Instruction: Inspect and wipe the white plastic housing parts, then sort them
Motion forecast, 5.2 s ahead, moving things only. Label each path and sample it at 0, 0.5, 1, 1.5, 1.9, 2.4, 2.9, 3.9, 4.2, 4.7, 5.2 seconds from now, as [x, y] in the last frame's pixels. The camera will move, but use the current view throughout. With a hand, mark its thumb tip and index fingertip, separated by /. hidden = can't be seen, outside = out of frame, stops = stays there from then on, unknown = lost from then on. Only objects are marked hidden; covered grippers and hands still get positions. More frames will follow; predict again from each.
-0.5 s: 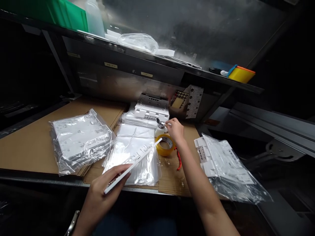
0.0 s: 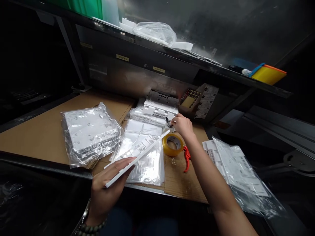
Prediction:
white plastic housing panel: [138, 156] [138, 155] [141, 156] [142, 161] [144, 162] [144, 168] [141, 169] [141, 166] [149, 163] [142, 160] [142, 158]
small white wipe: [172, 123] [148, 158] [132, 177] [149, 165] [155, 162] [175, 151] [163, 160] [202, 142] [197, 156] [174, 163] [147, 191]
left hand: [132, 168]/[135, 161] [131, 171]/[137, 162] [132, 175]/[139, 166] [135, 178]/[141, 169] [136, 178]/[142, 170] [135, 184]/[143, 177] [132, 186]/[141, 180] [133, 179]/[135, 173] [139, 172]/[138, 165] [125, 168]/[118, 141] [127, 151]/[134, 143]
right hand: [174, 123]/[170, 124] [155, 156]/[153, 154] [141, 176]/[138, 174] [148, 173]/[145, 170] [154, 170]/[151, 168] [174, 156]/[172, 154] [172, 158]/[169, 156] [204, 142]/[202, 142] [201, 159]/[197, 155] [178, 167]/[172, 163] [143, 194]/[140, 190]

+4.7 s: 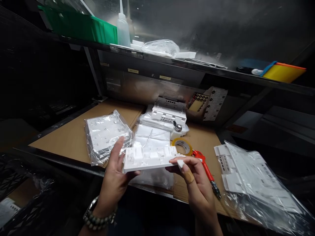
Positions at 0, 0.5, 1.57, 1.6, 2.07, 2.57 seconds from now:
white plastic housing panel: [151, 159] [151, 159] [135, 159] [135, 159] [134, 173] hidden
small white wipe: [181, 164] [156, 187] [183, 165] [183, 165] [195, 150] [188, 151]
left hand: [136, 165]/[129, 142] [137, 152]/[144, 145] [110, 148]/[117, 144] [111, 149]/[117, 145] [109, 162]/[120, 157] unknown
right hand: [184, 167]/[178, 163] [152, 191]/[149, 186] [189, 171]/[186, 167] [189, 171]/[186, 167] [199, 157]/[197, 152] [191, 153]/[188, 151]

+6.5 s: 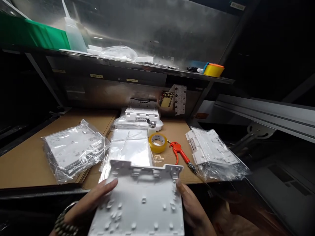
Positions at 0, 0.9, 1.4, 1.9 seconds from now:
white plastic housing panel: [141, 202] [163, 203] [136, 196] [137, 203]
left hand: [123, 171]/[129, 180] [138, 165]/[132, 161] [136, 158]/[132, 161] [150, 171]/[145, 167]
right hand: [178, 178]/[166, 180] [193, 184]/[181, 182] [165, 173]/[155, 177] [163, 176]/[153, 174]

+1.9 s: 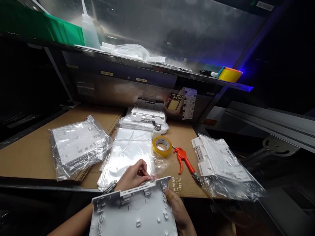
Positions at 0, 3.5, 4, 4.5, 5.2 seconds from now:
white plastic housing panel: [135, 212] [219, 160] stops
white plastic housing panel: hidden hidden [157, 159] [124, 175] [145, 177]
clear plastic bag: [132, 157] [225, 170] stops

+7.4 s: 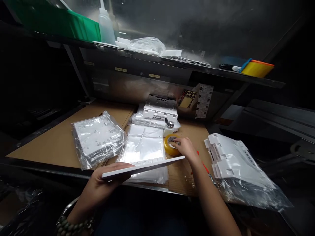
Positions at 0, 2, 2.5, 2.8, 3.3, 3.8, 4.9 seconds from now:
white plastic housing panel: [144, 168] hidden hidden hidden [159, 159] [149, 156] [136, 182]
small white wipe: [172, 142] hidden hidden [183, 173] [144, 190] [168, 176] [192, 154]

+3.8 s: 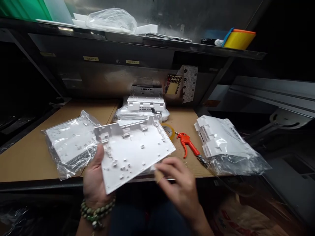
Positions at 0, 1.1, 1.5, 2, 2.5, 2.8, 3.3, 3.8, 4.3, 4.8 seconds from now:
white plastic housing panel: [134, 151] [128, 178] [133, 176] [122, 183] [126, 168] [116, 167] [120, 164] [151, 168] [202, 164] [167, 189]
small white wipe: [154, 168] [176, 141] [177, 138] [116, 146] [156, 124] [165, 134] stops
left hand: [101, 145]/[123, 134] [93, 170]/[102, 154] [101, 167]/[103, 149] [114, 164]/[113, 147] [104, 157]/[100, 146] [69, 157]/[106, 143] [75, 154]/[109, 144] [113, 156]/[118, 151] [135, 170]/[138, 167] [140, 161]/[133, 152]
right hand: [161, 171]/[156, 167] [181, 143]/[178, 138] [179, 141]/[178, 137] [130, 154]/[118, 147] [159, 127]/[159, 124] [165, 131]/[169, 132] [170, 143]/[170, 146] [178, 151]/[169, 150] [224, 172]/[210, 160] [194, 172]/[180, 167]

